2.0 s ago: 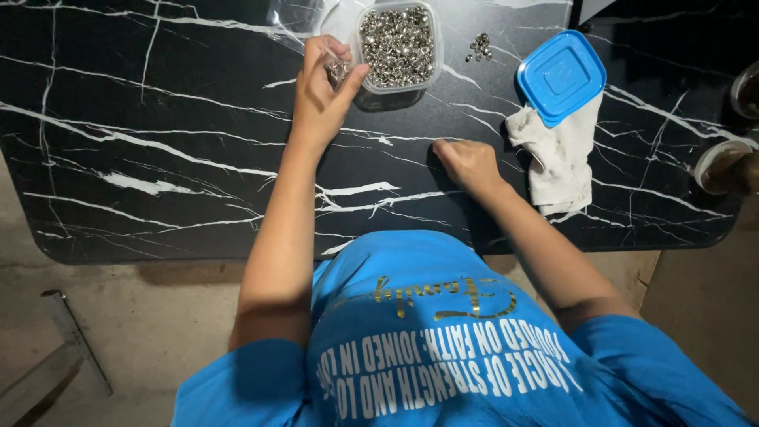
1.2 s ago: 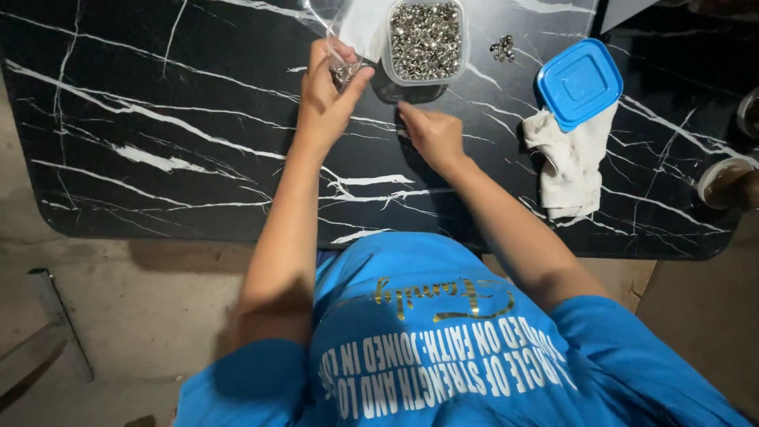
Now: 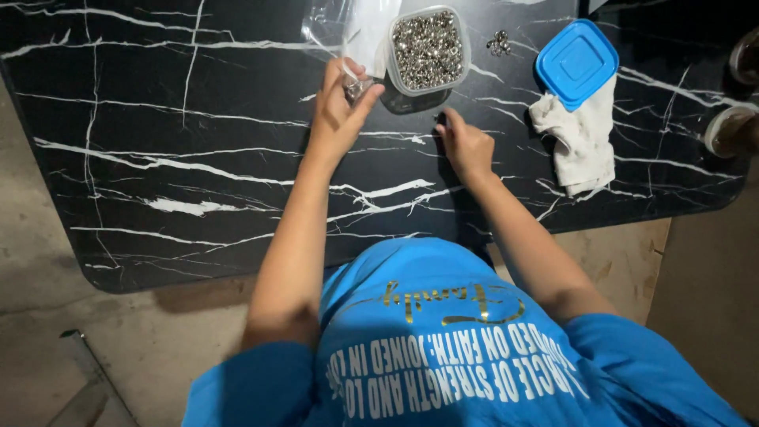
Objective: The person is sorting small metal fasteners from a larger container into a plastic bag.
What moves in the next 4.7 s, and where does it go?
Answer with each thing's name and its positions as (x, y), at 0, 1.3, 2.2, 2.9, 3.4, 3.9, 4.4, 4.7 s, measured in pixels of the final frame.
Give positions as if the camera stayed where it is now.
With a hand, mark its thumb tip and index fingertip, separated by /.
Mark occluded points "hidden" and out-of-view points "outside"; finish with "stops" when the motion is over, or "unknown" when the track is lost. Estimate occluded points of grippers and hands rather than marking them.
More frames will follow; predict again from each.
small clear plastic bag of fasteners: (355, 84) (361, 84) (375, 74) (375, 75) (382, 73) (374, 75) stops
left hand: (381, 89)/(360, 73) (387, 89)/(363, 67) (391, 86)/(372, 54) (399, 82)/(374, 55) (406, 84)/(378, 56) (400, 88)/(374, 59) (400, 82)/(377, 58) (400, 81)/(373, 57)
right hand: (438, 125)/(446, 110) (436, 114)/(441, 109) (467, 23)/(432, 7) (448, 38)/(440, 26) (415, 35)/(403, 21) (447, 9)/outside (440, 35)/(415, 18) (457, 22)/(424, 18)

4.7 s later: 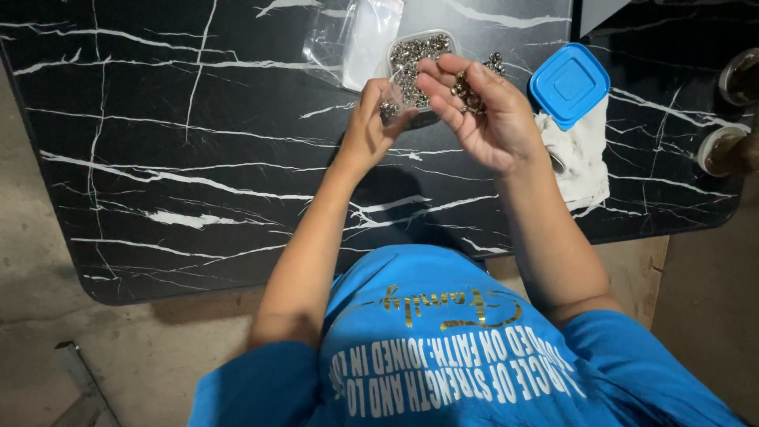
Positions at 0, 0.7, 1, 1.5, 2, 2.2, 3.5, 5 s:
handful of small metal fasteners: (467, 94) (457, 99) (456, 102) (454, 96) (452, 91) (457, 95) (462, 91) (455, 96)
left hand: (416, 112)/(392, 90) (413, 114)/(389, 90) (413, 115)/(389, 92) (414, 115)/(391, 90) (417, 115)/(391, 91) (417, 115)/(391, 92) (407, 126)/(392, 89) (413, 114)/(389, 89)
right hand: (475, 67)/(445, 62) (460, 87)/(446, 76) (458, 89)/(448, 83) (447, 78)/(436, 70) (454, 77)/(448, 71) (460, 73)/(449, 75) (473, 80)/(439, 58) (448, 79)/(434, 74)

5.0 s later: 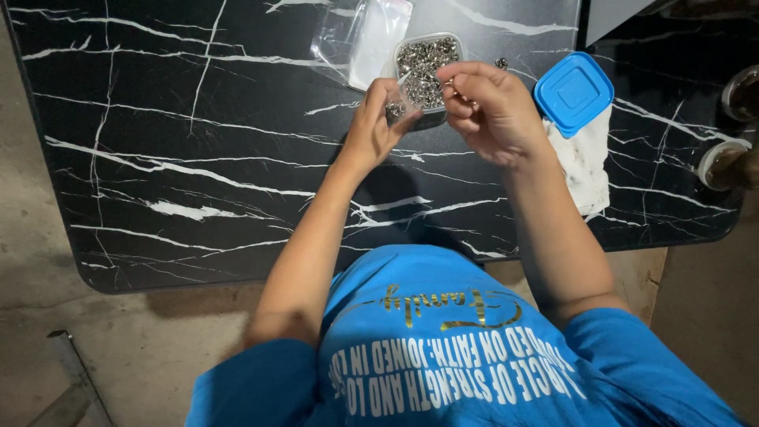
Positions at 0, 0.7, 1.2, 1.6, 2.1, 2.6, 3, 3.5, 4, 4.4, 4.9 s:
handful of small metal fasteners: (465, 97) (465, 89) (465, 83) (468, 83) (471, 83) (473, 91) (470, 98) hidden hidden hidden (470, 94)
right hand: (459, 79)/(445, 74) (436, 84)/(433, 79) (478, 57)/(468, 66) (438, 78)/(441, 80) (499, 61)/(454, 40) (471, 90)/(461, 70) (473, 83)/(462, 74) (479, 78)/(468, 86) (452, 88)/(444, 80) (448, 84)/(433, 74) (496, 70)/(453, 48)

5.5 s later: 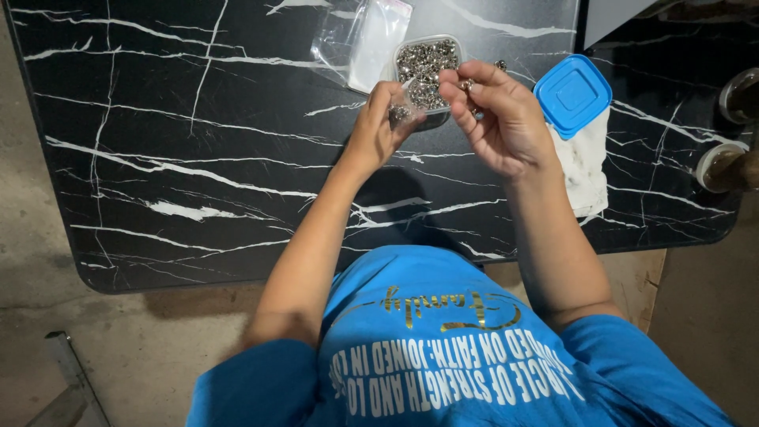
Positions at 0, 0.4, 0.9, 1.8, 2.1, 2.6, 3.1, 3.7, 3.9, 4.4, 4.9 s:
handful of small metal fasteners: (472, 98) (475, 107) (474, 103) (472, 97) (471, 103) (485, 116) (484, 114) (483, 111) (479, 104) (480, 110) (481, 113)
right hand: (475, 87)/(465, 69) (474, 83)/(467, 78) (445, 85)/(439, 79) (477, 104)/(457, 63) (477, 92)/(460, 75) (498, 79)/(474, 99) (504, 74)/(480, 101) (493, 79)/(473, 98) (494, 79)/(475, 96) (487, 92)/(470, 89) (478, 95)/(461, 98)

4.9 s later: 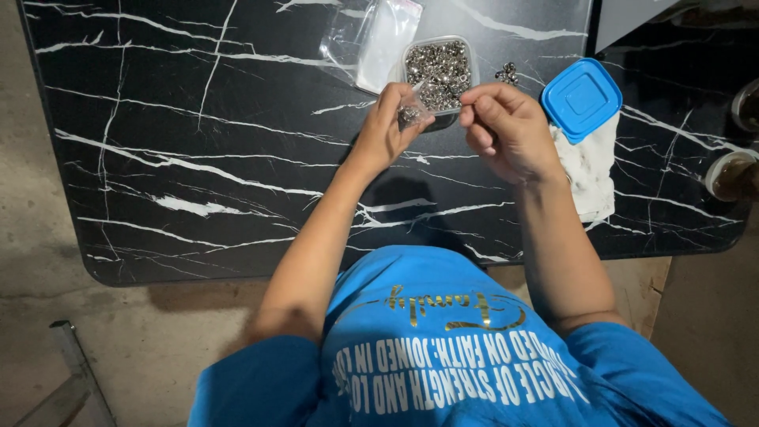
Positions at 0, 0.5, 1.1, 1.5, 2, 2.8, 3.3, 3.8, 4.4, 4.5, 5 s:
handful of small metal fasteners: (489, 114) (489, 118) (484, 104) hidden hidden (480, 102) (489, 101) (490, 111) hidden hidden hidden
right hand: (487, 95)/(469, 99) (505, 81)/(485, 91) (496, 86)/(481, 92) (472, 95)/(468, 99) (454, 101)/(452, 93) (497, 71)/(466, 70) (509, 90)/(489, 68) (492, 95)/(493, 86) (490, 102)/(473, 92) (482, 108)/(466, 93) (456, 112)/(437, 90)

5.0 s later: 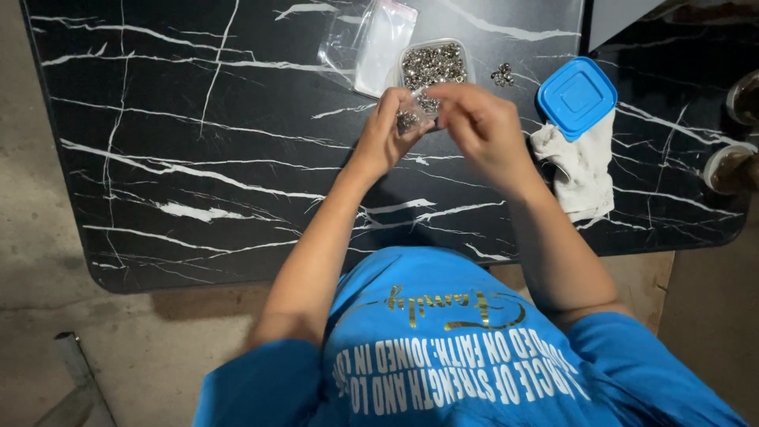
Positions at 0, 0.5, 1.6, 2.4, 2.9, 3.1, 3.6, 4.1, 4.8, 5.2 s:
small clear plastic bag of fasteners: (412, 114) (410, 111) (430, 89) (422, 92) (423, 89) (424, 90) stops
handful of small metal fasteners: hidden (512, 72) hidden (532, 55) (549, 50) (549, 50) hidden hidden hidden hidden
handful of small metal fasteners: hidden hidden hidden hidden hidden hidden (497, 40) (486, 55) (491, 61) (498, 60)
left hand: (430, 127)/(409, 100) (434, 120)/(411, 90) (447, 99)/(434, 77) (442, 101)/(425, 76) (444, 100)/(425, 76) (445, 100)/(426, 80) (442, 104)/(421, 83) stops
right hand: (451, 110)/(432, 89) (527, 57)/(505, 37) (493, 78)/(504, 65) (545, 33)/(546, 27) (452, 70)/(457, 51) (453, 59)/(463, 52) (510, 7)/(499, 16) (498, 21)/(490, 27) (500, 28)/(493, 35) (505, 8)/(499, 38)

